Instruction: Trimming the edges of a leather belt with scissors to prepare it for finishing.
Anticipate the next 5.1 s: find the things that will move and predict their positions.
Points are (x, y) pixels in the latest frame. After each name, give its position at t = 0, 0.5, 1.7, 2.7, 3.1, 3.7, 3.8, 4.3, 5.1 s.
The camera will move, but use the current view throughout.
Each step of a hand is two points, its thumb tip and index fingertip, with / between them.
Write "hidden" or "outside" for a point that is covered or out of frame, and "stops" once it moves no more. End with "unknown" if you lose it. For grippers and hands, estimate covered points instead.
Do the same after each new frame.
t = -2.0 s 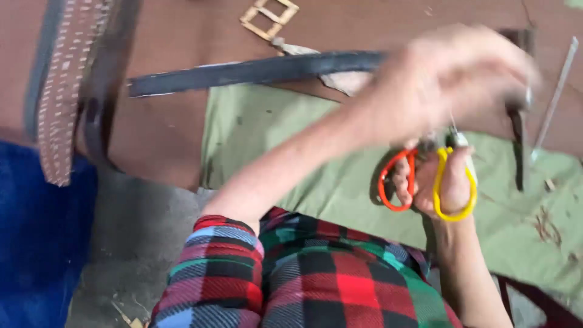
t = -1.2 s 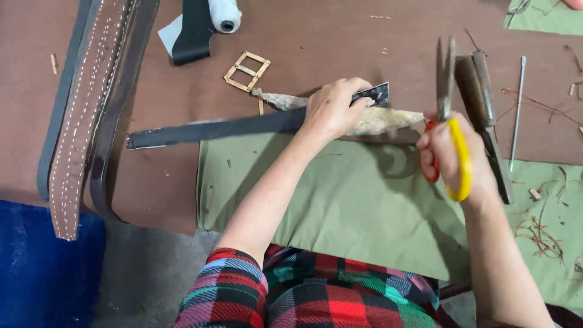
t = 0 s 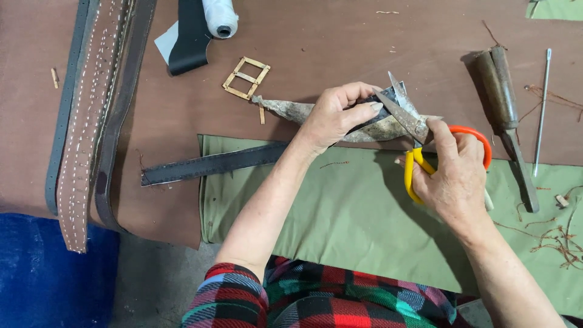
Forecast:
scissors with red and yellow handles: (425, 138) (429, 140) (409, 163) (410, 162) (409, 163) (404, 167) (403, 167) (396, 169) (402, 169)
short black stitched leather belt: (275, 152) (278, 152) (274, 152) (275, 152) (278, 152) (278, 154) (279, 155) (275, 159) (267, 170)
left hand: (378, 107)/(388, 100) (376, 106)/(386, 101) (370, 92)/(377, 75) (375, 92)/(376, 74) (367, 90)/(373, 77) (372, 99)/(381, 90) (374, 99)/(382, 91) (370, 89)/(373, 92) (361, 89)/(353, 102)
right hand: (407, 157)/(429, 121) (413, 154)/(431, 125) (423, 162)/(384, 170) (434, 158)/(388, 177) (422, 165)/(389, 170) (404, 166)/(387, 178) (399, 168)/(386, 184) (387, 177)/(379, 181) (393, 185)/(385, 182)

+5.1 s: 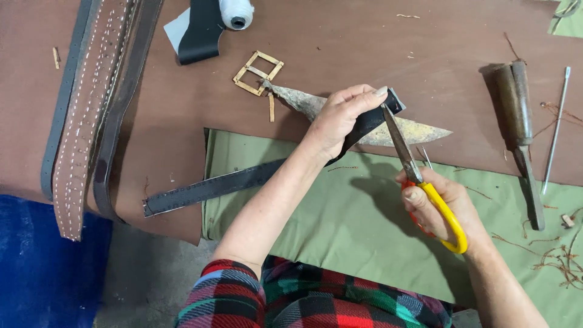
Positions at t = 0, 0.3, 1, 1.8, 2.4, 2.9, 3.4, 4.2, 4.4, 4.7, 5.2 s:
scissors with red and yellow handles: (415, 177) (420, 180) (421, 185) (422, 175) (429, 174) (404, 184) (400, 185) (396, 181) (393, 180) (394, 182) (413, 173)
short black stitched leather belt: (281, 169) (275, 173) (271, 177) (282, 165) (289, 156) (273, 164) (270, 164) (264, 162) (263, 161) (264, 164) (279, 154)
left hand: (382, 92)/(373, 105) (385, 98)/(387, 107) (387, 104)/(383, 119) (389, 95)/(385, 110) (416, 134)/(431, 146) (423, 133)/(412, 171) (420, 131)/(409, 169) (409, 123)/(401, 165) (407, 122)/(397, 165) (408, 123)/(395, 166) (412, 120)/(419, 153)
right hand: (406, 192)/(397, 188) (409, 196)/(403, 187) (406, 204)/(410, 186) (411, 187)/(404, 184) (416, 181)/(406, 190) (394, 194)/(401, 228) (386, 192)/(402, 224) (402, 182)/(391, 217) (381, 193)/(395, 224) (379, 194)/(394, 222) (401, 182)/(399, 198)

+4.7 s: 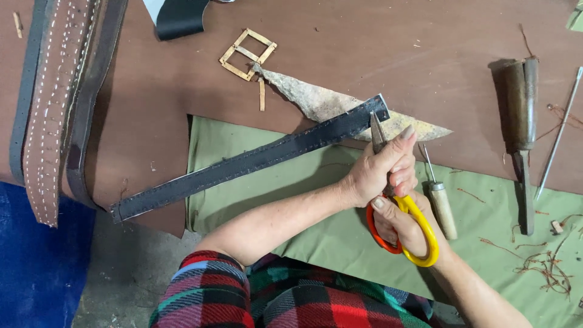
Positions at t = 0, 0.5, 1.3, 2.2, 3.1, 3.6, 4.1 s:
scissors with red and yellow handles: (391, 190) (412, 182) (426, 187) (419, 190) (413, 189) (406, 189) (405, 189)
short black stitched leather belt: (252, 161) (269, 153) (264, 119) (256, 120) (258, 119) (255, 119) (254, 116)
left hand: (411, 128)/(394, 172) (417, 126)/(420, 160) (389, 100)/(392, 105) (387, 94)/(391, 99) (395, 105)/(397, 108) (391, 108)/(394, 106) (385, 99)/(382, 102)
right hand: (374, 200)/(387, 229) (398, 190)/(394, 205) (446, 191)/(409, 203) (446, 192)/(392, 189) (419, 196)/(391, 192) (407, 191)/(384, 195) (402, 194)/(387, 199)

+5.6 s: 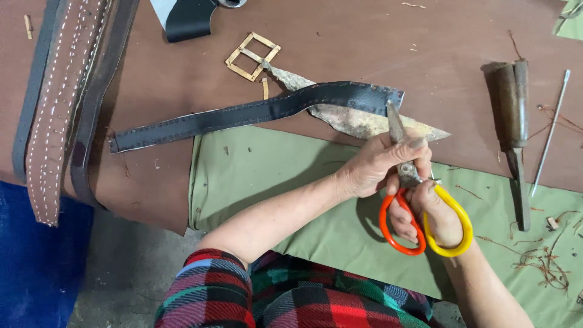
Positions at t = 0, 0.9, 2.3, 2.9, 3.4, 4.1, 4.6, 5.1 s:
scissors with red and yellow handles: (411, 179) (391, 190) (414, 180) (417, 180) (417, 181) (414, 183) (418, 178) (392, 183)
short black stitched leather belt: (258, 112) (243, 118) (253, 115) (259, 114) (263, 112) (267, 110) (267, 110) (251, 115)
left hand: (425, 137)/(429, 152) (414, 131)/(403, 171) (381, 97)/(384, 118) (385, 104)/(387, 108) (385, 99)/(363, 126) (378, 100)/(368, 117) (397, 114)/(378, 142) (410, 133)/(397, 161)
right hand: (427, 180)/(385, 189) (379, 199)/(384, 230) (428, 190)/(395, 189) (422, 192)/(398, 190) (421, 190)/(399, 194) (425, 187)/(400, 204) (428, 180)/(400, 197) (407, 185)/(377, 201)

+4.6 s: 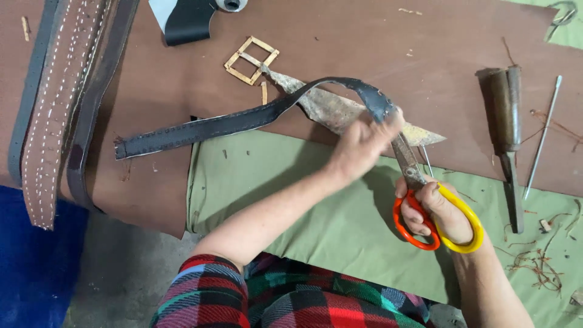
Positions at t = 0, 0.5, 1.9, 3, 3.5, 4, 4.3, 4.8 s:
scissors with red and yellow handles: (416, 180) (391, 186) (418, 187) (417, 184) stops
short black stitched leather belt: (268, 113) (251, 117) (269, 120) (262, 117) stops
left hand: (396, 118)/(378, 145) (409, 136)/(395, 164) (384, 101)/(386, 124) (380, 101)/(385, 108) (381, 101)/(386, 110) (385, 101)/(386, 106) (385, 103)/(386, 107) (393, 107)/(396, 108)
right hand: (426, 183)/(399, 199) (405, 187)/(376, 203) (426, 197)/(400, 204) (444, 185)/(394, 203) (440, 185)/(393, 201) (447, 186)/(390, 194) (447, 183)/(391, 192) (439, 184)/(390, 193)

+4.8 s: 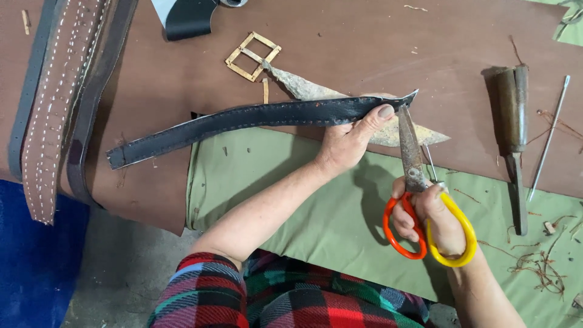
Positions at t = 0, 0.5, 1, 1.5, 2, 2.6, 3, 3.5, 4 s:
scissors with red and yellow handles: (416, 182) (406, 187) (407, 188) (405, 183) (405, 187) (408, 198) (411, 191) stops
left hand: (395, 107)/(398, 108) (387, 102)/(385, 109) (387, 101)/(383, 109) (384, 101)/(377, 112) (381, 101)/(381, 107) (392, 125)/(400, 131) (377, 94)/(381, 107) (379, 95)/(378, 111) (384, 102)/(379, 111)
right hand: (440, 185)/(391, 194) (404, 196)/(389, 199) (414, 190)/(385, 199) (406, 187)/(385, 196) (406, 196)/(386, 198) (416, 213)/(390, 211) (457, 217)/(391, 202) (417, 193)/(392, 197) (406, 198)/(390, 196)

